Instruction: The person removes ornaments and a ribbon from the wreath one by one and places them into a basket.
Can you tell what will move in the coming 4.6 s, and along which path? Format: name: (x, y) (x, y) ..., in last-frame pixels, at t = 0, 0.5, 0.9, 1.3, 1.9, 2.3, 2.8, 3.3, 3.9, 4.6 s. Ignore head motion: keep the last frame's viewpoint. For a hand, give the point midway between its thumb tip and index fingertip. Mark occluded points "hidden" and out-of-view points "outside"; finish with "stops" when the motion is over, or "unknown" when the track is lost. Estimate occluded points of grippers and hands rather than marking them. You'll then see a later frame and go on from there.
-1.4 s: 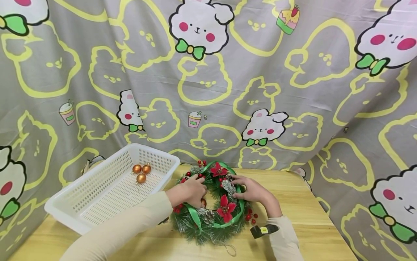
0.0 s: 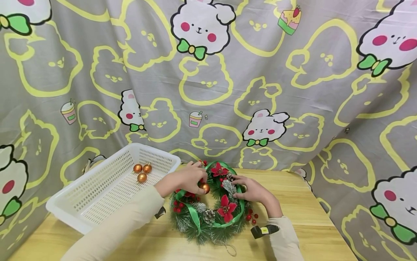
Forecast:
gold ball ornament: (205, 188) (212, 191) (219, 192) (218, 185) (204, 161) (187, 145) (164, 142) (148, 150) (138, 163) (137, 169)
left hand: (204, 191) (212, 194) (220, 194) (219, 186) (204, 162) (186, 146) (162, 143) (145, 152) (135, 165) (134, 169)

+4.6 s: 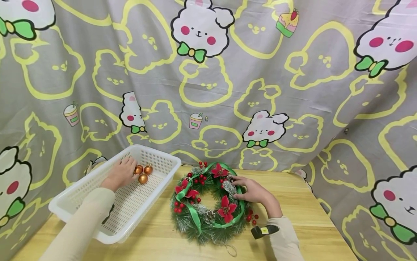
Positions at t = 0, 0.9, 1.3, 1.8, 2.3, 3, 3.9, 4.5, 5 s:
gold ball ornament: (138, 170) (137, 175) (137, 174) (138, 174) (136, 176) (133, 178) stops
left hand: (135, 170) (135, 174) (136, 173) (136, 174) (137, 172) (154, 151) (246, 204) (260, 212) (259, 204)

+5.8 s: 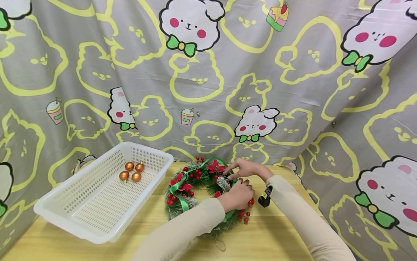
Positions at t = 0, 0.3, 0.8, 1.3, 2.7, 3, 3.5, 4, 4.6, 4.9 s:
red ball ornament: (250, 202) (251, 203) (250, 203) (247, 194) (213, 158) (196, 148) (165, 141) (150, 143) (147, 159) (147, 164)
left hand: (251, 202) (253, 204) (252, 204) (247, 196) (213, 159) (195, 149) (162, 142) (148, 146) (145, 161) (146, 165)

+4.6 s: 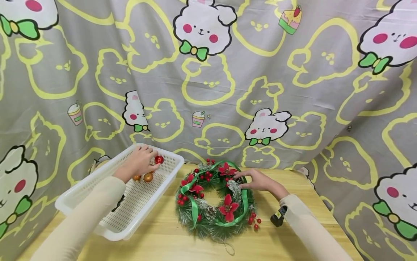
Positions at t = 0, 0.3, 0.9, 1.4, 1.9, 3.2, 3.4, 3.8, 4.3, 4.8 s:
red ball ornament: (159, 159) (158, 165) (159, 170) (155, 174) stops
green ribbon: (216, 165) (216, 165) (216, 165) (216, 165) (216, 165) (216, 165) (216, 165) (221, 165) (218, 164) (218, 154)
left hand: (157, 162) (158, 166) (158, 171) (156, 173) (155, 169) (212, 156) (217, 159) (219, 163) (219, 165) (219, 155)

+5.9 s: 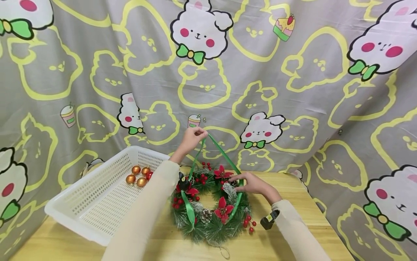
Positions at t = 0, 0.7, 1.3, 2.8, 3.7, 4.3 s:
green ribbon: (207, 134) (190, 132) (174, 129) (119, 99) (95, 90) (110, 92)
left hand: (208, 134) (189, 133) (173, 128) (113, 96) (86, 85) (106, 89)

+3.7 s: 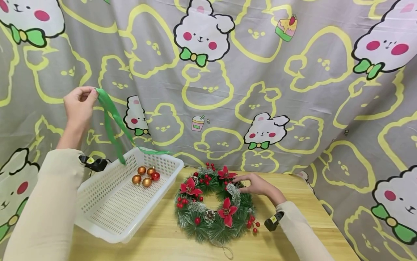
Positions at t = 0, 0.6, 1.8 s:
green ribbon: (102, 94) (116, 95) (154, 173)
left hand: (93, 89) (112, 92) (160, 164)

